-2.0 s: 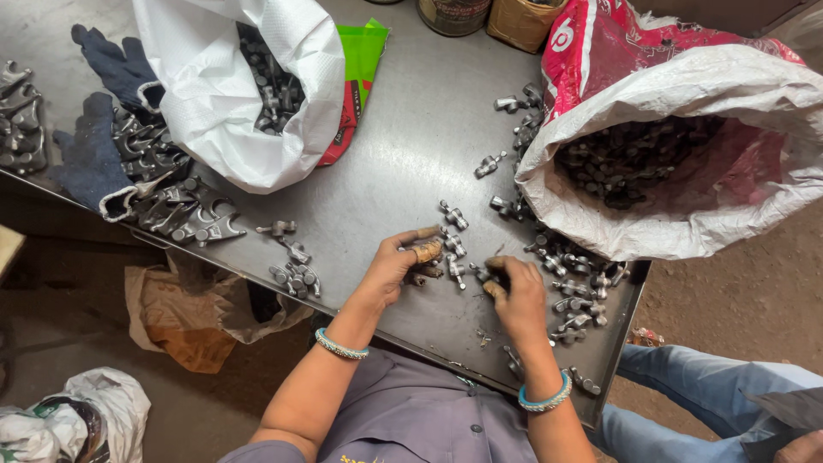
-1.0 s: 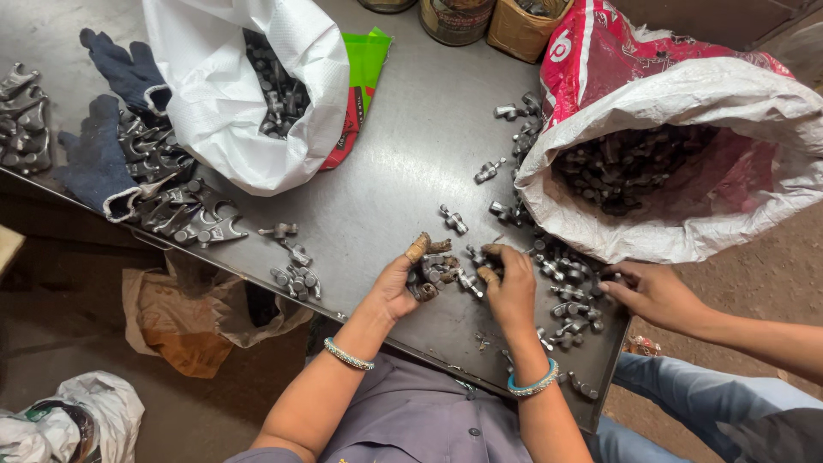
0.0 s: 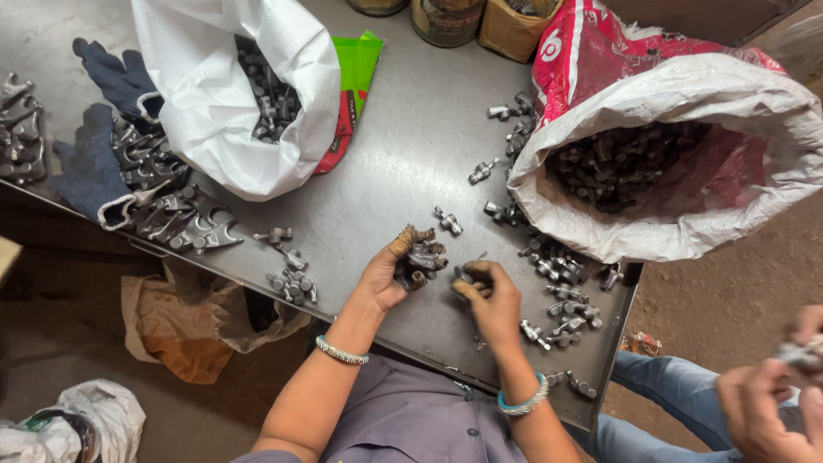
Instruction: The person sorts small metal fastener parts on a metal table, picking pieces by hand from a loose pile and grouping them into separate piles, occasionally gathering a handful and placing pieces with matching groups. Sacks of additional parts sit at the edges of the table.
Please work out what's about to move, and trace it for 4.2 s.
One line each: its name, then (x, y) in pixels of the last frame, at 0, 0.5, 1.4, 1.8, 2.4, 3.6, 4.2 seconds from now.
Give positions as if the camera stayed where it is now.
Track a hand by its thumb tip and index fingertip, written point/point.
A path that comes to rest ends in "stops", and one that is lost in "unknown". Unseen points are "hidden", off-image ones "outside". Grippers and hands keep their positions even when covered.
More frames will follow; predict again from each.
first handful of small metal parts: (420, 262) (500, 257) hidden hidden hidden hidden hidden
heap of small metal parts: (553, 261) (552, 257) (551, 250) (517, 245) (462, 259) (439, 238) (439, 238)
left hand: (407, 234)/(428, 235) (504, 220)/(515, 234) (520, 252)/(519, 199) (477, 269)/(504, 204) (433, 282)/(432, 242) (447, 267)/(454, 274) (444, 320)/(433, 289)
right hand: (458, 285)/(471, 269) (566, 264)/(552, 255) (539, 275)/(601, 239) (500, 283)/(551, 248) (477, 310)/(501, 266) (456, 327)/(457, 304) (479, 291)/(494, 273)

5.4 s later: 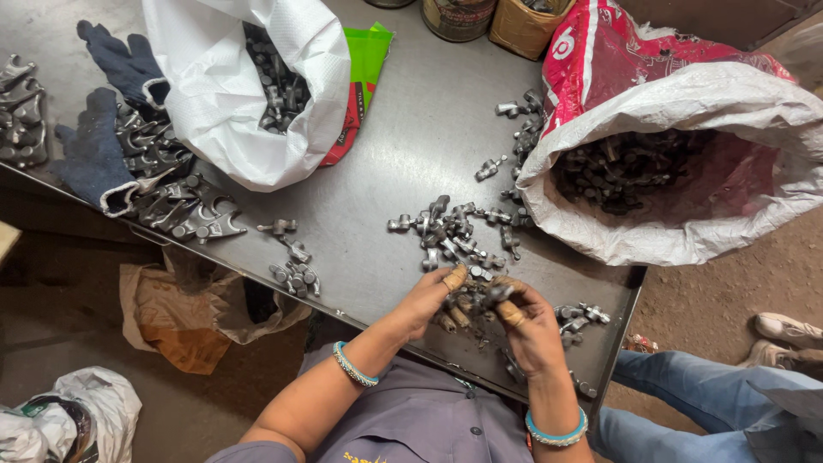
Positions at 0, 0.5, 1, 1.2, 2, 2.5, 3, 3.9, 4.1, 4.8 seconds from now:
second handful of small metal parts: (458, 304) (420, 286) (425, 293) (448, 296) (447, 297) (423, 286) (445, 296) (418, 274) (452, 287) hidden
small steel rocker part: hidden (498, 266) (511, 284) (487, 278) hidden hidden hidden hidden hidden hidden
small steel rocker part: hidden hidden hidden hidden hidden hidden hidden (502, 284) (522, 287) (501, 297)
left hand: (461, 268)/(472, 275) (445, 282)/(442, 278) (457, 294)/(452, 288) (445, 259)/(464, 282) (456, 274)/(473, 269) (422, 250)/(447, 258) (445, 254)/(472, 263) (410, 234)/(443, 245) (453, 244)/(480, 262) (500, 247)/(504, 216)
right hand: (503, 306)/(502, 284) (495, 276)/(498, 250) (527, 293)/(521, 277) (497, 290)/(497, 271) (537, 281)/(524, 283) (469, 279)/(490, 266) (522, 270)/(512, 263) (521, 276)/(510, 270) (542, 283)/(531, 279) (492, 318)/(504, 285)

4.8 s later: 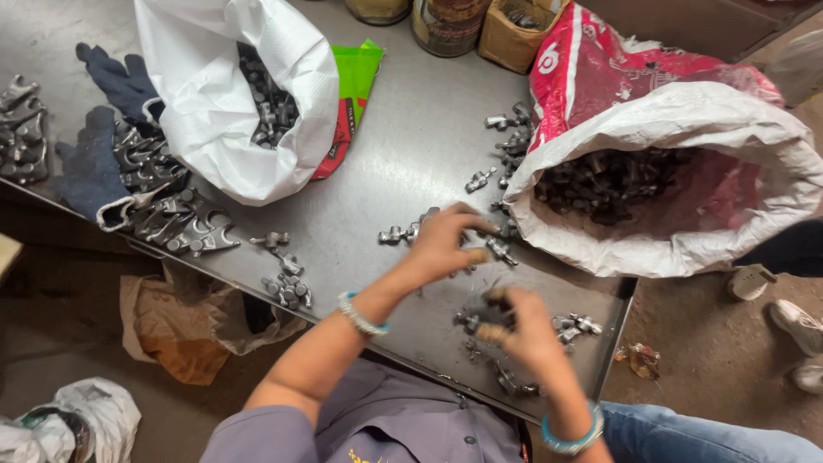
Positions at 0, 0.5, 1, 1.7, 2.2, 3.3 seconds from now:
third handful of small metal parts: hidden hidden (435, 287) (445, 302) (398, 272) (395, 274)
small steel rocker part: hidden hidden hidden hidden (465, 255) (477, 293)
left hand: (488, 260)/(492, 229) (421, 273)/(412, 232) (424, 254)/(448, 264) (461, 299)/(465, 288) (390, 246)/(407, 247) (408, 266)/(405, 267)
right hand: (482, 330)/(494, 297) (488, 319)/(500, 302) (478, 281)/(479, 263) (500, 293)/(492, 291) (443, 259)/(467, 245) (478, 301)/(488, 285)

